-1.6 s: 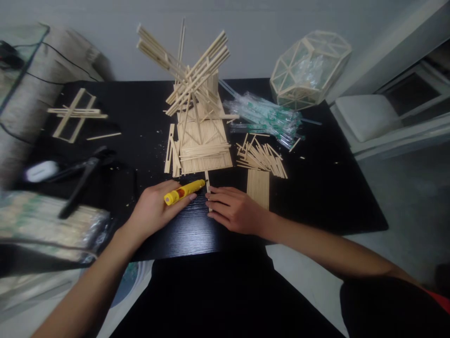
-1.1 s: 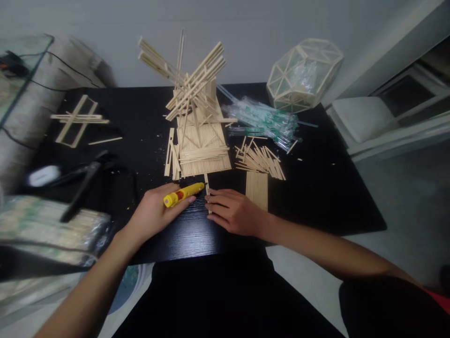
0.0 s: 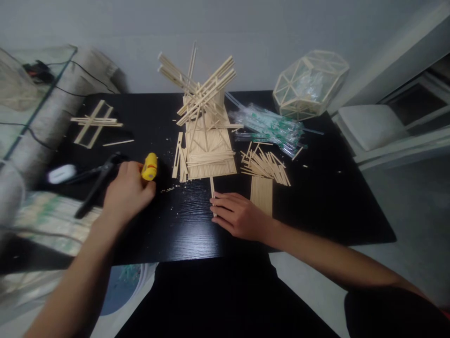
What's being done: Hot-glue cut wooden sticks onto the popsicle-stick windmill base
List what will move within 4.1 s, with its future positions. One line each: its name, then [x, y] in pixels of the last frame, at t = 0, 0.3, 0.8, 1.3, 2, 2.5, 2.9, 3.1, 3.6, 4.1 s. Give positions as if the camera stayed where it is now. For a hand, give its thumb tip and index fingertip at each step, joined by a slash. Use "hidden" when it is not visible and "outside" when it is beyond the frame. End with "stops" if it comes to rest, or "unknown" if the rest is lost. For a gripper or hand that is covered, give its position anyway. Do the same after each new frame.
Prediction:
left hand: [150, 181]/[144, 175] [152, 179]/[147, 169] [184, 191]/[188, 178] [210, 206]/[212, 186] [214, 216]/[214, 186] stops
right hand: [214, 218]/[209, 211] [214, 218]/[209, 212] [213, 223]/[210, 211] [221, 198]/[215, 190] [217, 199]/[210, 191] stops

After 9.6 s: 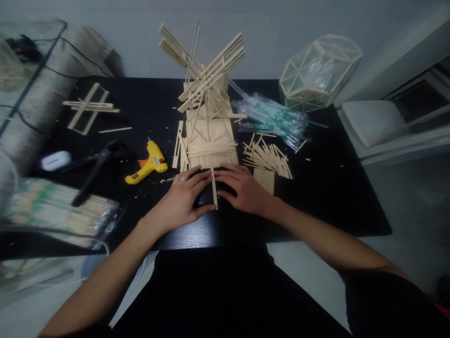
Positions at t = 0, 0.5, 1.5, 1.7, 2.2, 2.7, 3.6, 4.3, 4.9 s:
left hand: [215, 206]/[215, 178] [215, 206]/[216, 177] [214, 207]/[201, 199] [214, 207]/[202, 198] [215, 206]/[209, 193] [216, 206]/[212, 191] [214, 206]/[209, 189] [213, 196]/[201, 194] [204, 199]/[205, 195]

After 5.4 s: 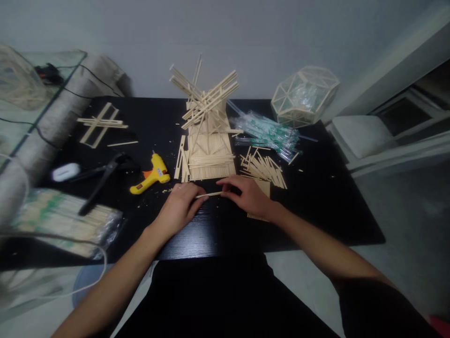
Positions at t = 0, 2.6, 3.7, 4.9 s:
wooden stick piece: [210, 194] [223, 184] [230, 205] [235, 201]
black cutting pliers: [105, 178] [72, 172] [199, 169] [210, 191]
left hand: [207, 197]/[205, 198] [75, 183]/[59, 183] [220, 191]/[216, 192] [199, 200]/[203, 189]
right hand: [222, 193]/[216, 186] [220, 188]/[222, 190] [226, 192]/[220, 204] [224, 193]/[223, 199]

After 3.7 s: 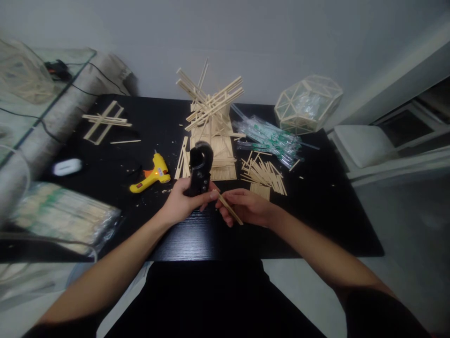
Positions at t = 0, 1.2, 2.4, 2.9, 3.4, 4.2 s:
wooden stick piece: [229, 208] [234, 205] [235, 205] [235, 205] [232, 195] [232, 209]
black cutting pliers: [200, 171] [210, 193] [212, 198] [213, 196] [212, 195] [215, 204]
left hand: [220, 194]/[215, 194] [198, 202]/[202, 191] [200, 205]/[203, 204] [197, 205]/[202, 203] [199, 205]/[201, 203] [195, 206]/[208, 198]
right hand: [226, 195]/[219, 207] [224, 196]/[222, 202] [225, 199]/[226, 206] [226, 199]/[227, 206] [224, 199]/[229, 204] [230, 207]/[230, 215]

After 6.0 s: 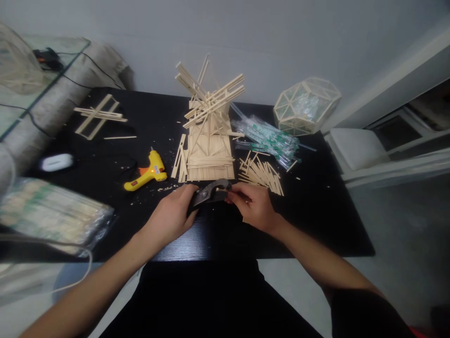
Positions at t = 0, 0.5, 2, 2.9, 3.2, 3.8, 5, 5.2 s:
wooden stick piece: [224, 192] [224, 191] [224, 192] [221, 190] [216, 196] stops
black cutting pliers: [210, 193] [209, 193] [210, 196] [164, 170] [195, 184] [207, 192] [220, 191] [165, 157]
left hand: [195, 203]/[198, 196] [198, 203]/[201, 197] [196, 205]/[197, 202] [174, 183]/[169, 187] [202, 198]/[200, 193] [205, 201]/[203, 204] [201, 198]/[207, 189] [171, 172]/[166, 172]
right hand: [226, 193]/[225, 198] [226, 193]/[224, 197] [228, 193]/[226, 201] [225, 193]/[222, 195] [221, 199]/[217, 198] stops

